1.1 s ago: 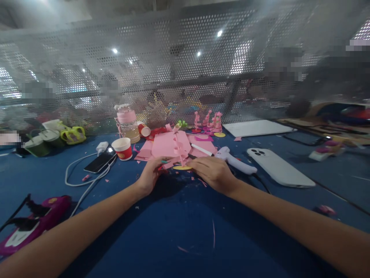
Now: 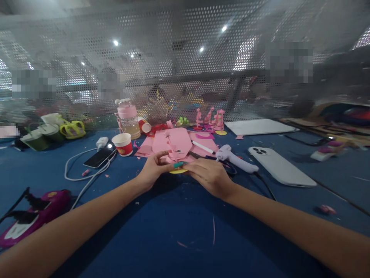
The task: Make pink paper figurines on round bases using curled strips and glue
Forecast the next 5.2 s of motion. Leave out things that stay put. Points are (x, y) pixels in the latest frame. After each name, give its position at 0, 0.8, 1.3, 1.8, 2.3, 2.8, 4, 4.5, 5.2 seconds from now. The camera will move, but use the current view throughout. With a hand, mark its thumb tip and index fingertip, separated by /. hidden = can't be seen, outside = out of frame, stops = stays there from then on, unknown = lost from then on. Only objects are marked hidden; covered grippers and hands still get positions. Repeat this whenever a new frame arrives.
pink spiral paper figurine on yellow base: (174, 155) (176, 156) (178, 158) (174, 155) (169, 151) (172, 155) (177, 145) (173, 156) (172, 153)
left hand: (179, 166)/(173, 153) (179, 167)/(171, 147) (179, 169)/(173, 148) (177, 164)/(169, 148) (174, 160)/(165, 147) (177, 163)/(168, 147) (168, 153)/(168, 148) (179, 167)/(172, 155) (177, 162)/(167, 145)
right hand: (186, 171)/(183, 170) (187, 166)/(188, 158) (185, 165)/(182, 162) (193, 153)/(187, 156) (212, 130)/(216, 140) (178, 173)/(175, 164) (186, 165)/(179, 162) (180, 178)/(174, 168) (182, 163)/(175, 163)

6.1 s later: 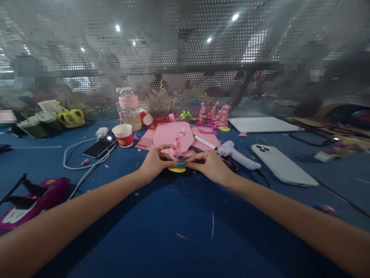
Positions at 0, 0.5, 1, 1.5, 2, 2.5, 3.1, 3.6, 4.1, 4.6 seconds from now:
left hand: (181, 165)/(174, 147) (178, 168)/(171, 145) (173, 167)/(177, 158) (174, 167)/(177, 156) (174, 166)/(171, 147) (174, 168)/(171, 145) (174, 168)/(173, 148) (178, 169)/(178, 154) (181, 170)/(181, 157) (178, 169)/(180, 155)
right hand: (183, 166)/(181, 164) (184, 166)/(183, 167) (182, 164)/(180, 162) (180, 167)/(179, 164) (178, 165)/(179, 162) (179, 166)/(179, 165) (183, 169)/(179, 168) (186, 166)/(185, 168) (186, 168)/(182, 167) (195, 161)/(186, 158)

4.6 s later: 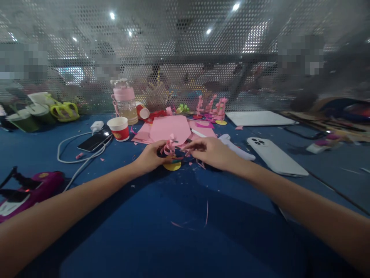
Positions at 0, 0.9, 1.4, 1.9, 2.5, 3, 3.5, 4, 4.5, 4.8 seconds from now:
white hot glue gun: (229, 144) (225, 143) (223, 143) (226, 140) (227, 140) (208, 161) (203, 161) stops
left hand: (173, 161)/(176, 148) (168, 163)/(171, 140) (170, 162)/(172, 141) (172, 161)/(172, 143) (173, 164)/(173, 145) (173, 166)/(175, 146) (174, 166)/(174, 149) stops
right hand: (191, 154)/(182, 151) (217, 153)/(233, 141) (217, 150)/(235, 141) (220, 144)/(230, 144) (218, 144)/(214, 157) (201, 170)/(200, 174) (195, 170)/(196, 174) (194, 172)/(191, 173) stops

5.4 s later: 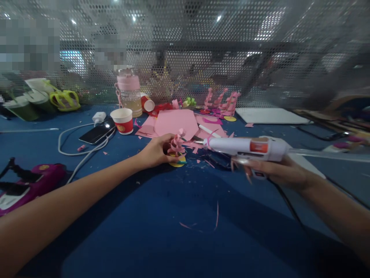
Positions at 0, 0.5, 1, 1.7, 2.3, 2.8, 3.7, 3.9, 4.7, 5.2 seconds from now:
pink spiral paper figurine on yellow base: (177, 148) (176, 148) (175, 146) (176, 145) (183, 137) (182, 132) (174, 125) (174, 125) (177, 128) (179, 128)
white hot glue gun: (255, 150) (239, 136) (226, 142) hidden hidden hidden (237, 142) stops
left hand: (180, 161)/(182, 144) (180, 160)/(182, 141) (179, 157)/(181, 139) (179, 157)/(179, 144) (179, 155)/(176, 125) (188, 159)/(185, 142) (186, 152)/(178, 142) (185, 152)/(178, 145) (188, 158)/(178, 146) (190, 158)/(181, 144)
right hand: (237, 163)/(233, 155) (232, 141)/(243, 142) (225, 145)/(232, 142) (177, 149)/(173, 127) (183, 123)/(186, 122) (187, 116)/(186, 111) (172, 140)/(182, 128) (172, 141)/(181, 132) (173, 144)/(180, 136) (174, 140)/(181, 133)

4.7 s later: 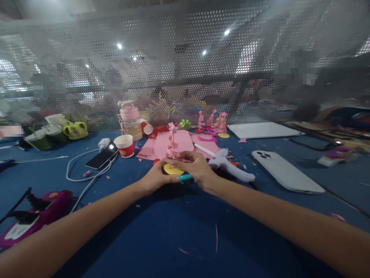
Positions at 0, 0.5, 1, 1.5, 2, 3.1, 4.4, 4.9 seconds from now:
pink spiral paper figurine on yellow base: (173, 151) (175, 152) (174, 152) (175, 154) (175, 155) (176, 154) (173, 153) (163, 146)
left hand: (184, 179)/(176, 167) (185, 179)/(178, 165) (185, 179)/(180, 167) (186, 178)/(182, 169) (185, 179)/(181, 163) (186, 180)/(183, 169) (185, 177)/(182, 166) (177, 164)/(174, 159)
right hand: (169, 166)/(177, 159) (170, 163)/(178, 155) (169, 163)/(171, 155) (168, 163)/(169, 160) (170, 158)/(168, 147) (168, 167)/(170, 156) (169, 164)/(169, 154) (170, 163)/(176, 152)

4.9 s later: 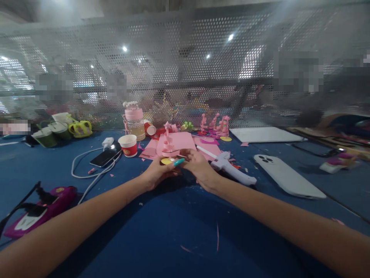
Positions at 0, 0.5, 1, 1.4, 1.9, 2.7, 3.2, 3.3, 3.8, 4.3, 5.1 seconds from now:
pink spiral paper figurine on yellow base: (168, 146) (168, 147) (180, 155) (184, 156) (222, 119) (224, 128) stops
left hand: (181, 164)/(177, 159) (180, 165)/(177, 159) (186, 178)/(185, 164) (187, 181)/(187, 166) (187, 180)/(185, 155) (187, 180)/(186, 160) (188, 181)/(186, 164) (187, 181)/(186, 164) (175, 161)/(175, 157) (169, 165)/(167, 152) (172, 173)/(175, 156)
right hand: (173, 163)/(179, 152) (179, 151)/(180, 151) (180, 150)/(181, 136) (183, 144)/(183, 138) (216, 111)/(218, 107) (220, 123)/(223, 124) (222, 126)/(226, 125) (222, 125)/(226, 125) (217, 133)/(225, 138) (175, 177)/(178, 161) (181, 178)/(181, 161)

